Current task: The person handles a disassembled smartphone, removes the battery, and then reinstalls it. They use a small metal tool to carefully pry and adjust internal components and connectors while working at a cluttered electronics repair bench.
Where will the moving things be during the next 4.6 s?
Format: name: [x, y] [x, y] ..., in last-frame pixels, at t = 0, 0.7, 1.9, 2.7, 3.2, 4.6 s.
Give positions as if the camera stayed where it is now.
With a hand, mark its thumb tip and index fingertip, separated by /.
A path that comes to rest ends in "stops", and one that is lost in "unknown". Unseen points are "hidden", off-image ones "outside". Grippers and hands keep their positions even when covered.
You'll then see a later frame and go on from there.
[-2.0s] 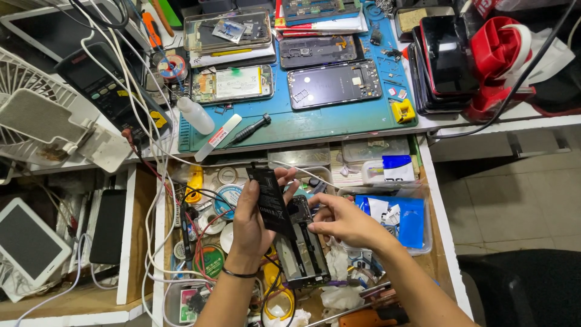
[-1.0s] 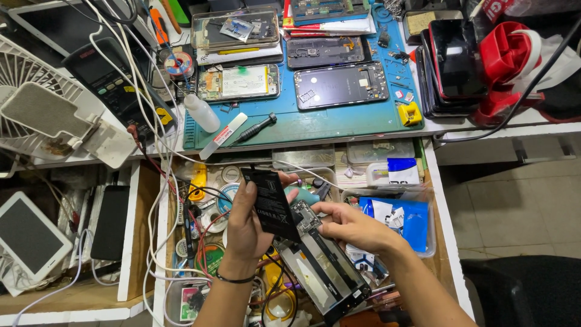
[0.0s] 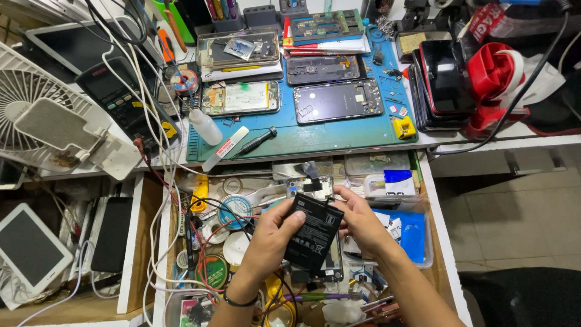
black phone battery: [312, 233] [305, 227] [305, 225] [299, 243] [299, 243] [304, 233]
opened smartphone body: [320, 227] [309, 214] [307, 215] [298, 231] [298, 231] [305, 222]
left hand: [303, 213]/[314, 212] [297, 214]/[290, 193] [282, 198]/[272, 175] [300, 205]/[296, 191] [299, 204]/[295, 192] [303, 213]/[301, 184]
right hand: [328, 202]/[321, 195] [329, 199]/[322, 180] [331, 199]/[322, 179] [313, 219]/[310, 191] [315, 218]/[310, 191] [325, 206]/[322, 177]

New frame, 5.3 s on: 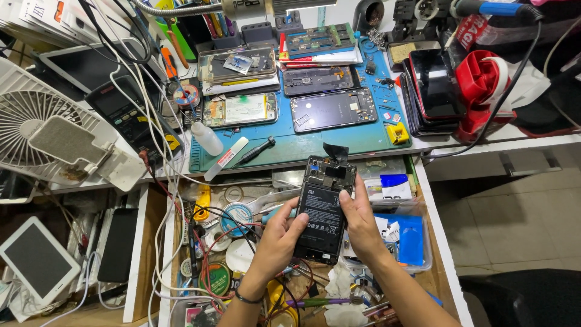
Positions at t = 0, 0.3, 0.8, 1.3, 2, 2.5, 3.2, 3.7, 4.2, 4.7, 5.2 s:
black phone battery: [321, 219] [322, 221] [317, 229] [313, 235] [313, 236] [313, 235] [332, 215] [333, 212] [335, 210] [334, 209] [332, 215]
opened smartphone body: [324, 211] [324, 213] [318, 219] [314, 225] [314, 225] [314, 225] [336, 204] [337, 202] [338, 201] [336, 201] [334, 206]
left hand: [307, 215]/[314, 200] [308, 213]/[316, 208] [302, 218]/[309, 208] [300, 212]/[309, 204] [299, 212]/[308, 203] [298, 212]/[307, 203] [300, 232]/[317, 196] [310, 224]/[313, 194] [313, 226]/[315, 195] stops
right hand: [342, 191]/[347, 167] [349, 192]/[351, 183] [335, 198]/[330, 179] [332, 205]/[330, 169] [327, 217]/[330, 170] [327, 218]/[332, 170] [347, 197]/[334, 184] [349, 195]/[339, 178] [355, 187]/[338, 180] [350, 191]/[334, 181] [353, 188]/[337, 185]

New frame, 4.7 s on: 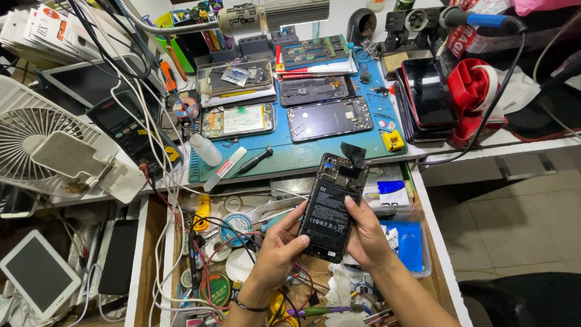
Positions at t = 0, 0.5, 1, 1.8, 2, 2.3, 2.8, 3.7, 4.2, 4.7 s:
black phone battery: [330, 216] [329, 221] [334, 226] [325, 235] [325, 239] [327, 238] [327, 239] [335, 228] [331, 238] [330, 228]
opened smartphone body: [333, 208] [331, 213] [337, 217] [324, 227] [324, 230] [326, 227] [326, 229] [335, 221] [331, 229] [331, 220]
small black screwdriver: [253, 162] [253, 162] [253, 162] [263, 199] [286, 210] [291, 215] [297, 215] [313, 188] [328, 188] [318, 187]
left hand: [310, 238]/[308, 203] [311, 234]/[311, 206] [289, 209]/[297, 203] [274, 204]/[255, 193] [291, 217]/[268, 201] [299, 222]/[280, 211] [307, 220]/[292, 210] [325, 193]/[308, 193] [329, 198]/[323, 192] [335, 192]/[312, 183]
right hand: [346, 198]/[330, 188] [349, 194]/[334, 192] [337, 199]/[325, 183] [323, 211]/[322, 195] [322, 212]/[322, 193] [326, 210]/[326, 192] [323, 211]/[323, 192] [330, 205]/[332, 186] [326, 207]/[329, 186] [335, 203]/[346, 177]

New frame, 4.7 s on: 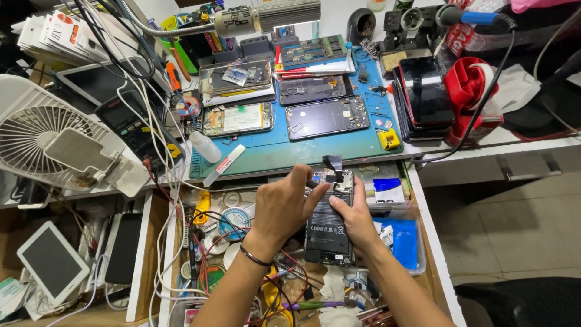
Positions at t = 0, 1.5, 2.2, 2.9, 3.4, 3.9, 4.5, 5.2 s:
small black screwdriver: [312, 183] [316, 182] [295, 187] [297, 187] [296, 188] [308, 188] [308, 178] [305, 177]
left hand: [329, 188]/[307, 180] [314, 189]/[321, 173] [292, 194]/[293, 182] [294, 193]/[298, 180] [295, 193]/[298, 181] [303, 203]/[313, 192] [321, 177]/[303, 176] [325, 183]/[306, 170]
right hand: [332, 201]/[344, 175] [334, 202]/[335, 209] [331, 203]/[331, 211] [332, 204]/[332, 213] [332, 205]/[332, 214] [329, 206]/[329, 215] [329, 202]/[328, 210] [328, 201]/[327, 206]

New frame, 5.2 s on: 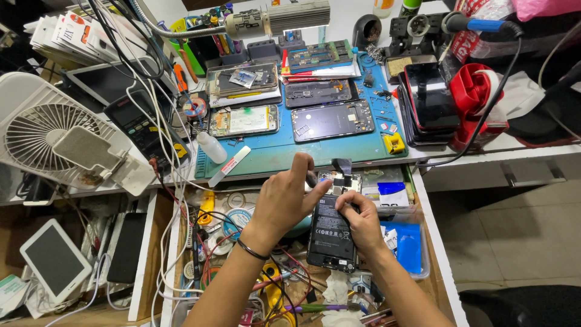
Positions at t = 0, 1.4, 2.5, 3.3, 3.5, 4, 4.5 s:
small black screwdriver: [310, 178] [310, 176] [305, 184] [316, 189] [319, 190] [324, 192] [272, 171]
left hand: [330, 185]/[311, 171] [310, 185]/[315, 164] [310, 190]/[309, 168] [317, 196]/[317, 199] [319, 200]/[322, 201] [323, 200]/[321, 193] [282, 170]/[274, 147]
right hand: [332, 203]/[332, 208] [333, 200]/[333, 204] [333, 204]/[334, 212] [334, 205]/[346, 166] [334, 206]/[348, 165] [335, 204]/[353, 163] [337, 204]/[357, 160]

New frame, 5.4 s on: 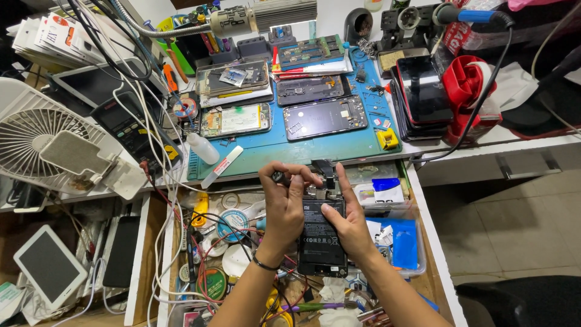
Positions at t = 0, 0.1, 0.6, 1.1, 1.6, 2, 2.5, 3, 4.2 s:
small black screwdriver: [285, 180] [285, 180] [286, 180] [267, 178] [269, 179] [277, 184] [277, 183] [277, 183] [292, 185]
left hand: [296, 174]/[288, 167] [296, 175]/[287, 167] [297, 176]/[288, 167] [277, 171]/[262, 164] [280, 172]/[270, 165] [288, 177]/[280, 173] [286, 176]/[280, 172] [288, 176]/[281, 172] [308, 180]/[298, 173]
right hand: [327, 206]/[343, 164] [327, 206]/[342, 164] [325, 206]/[338, 166] [325, 204]/[321, 187] [319, 198]/[316, 204] [322, 196]/[319, 204] stops

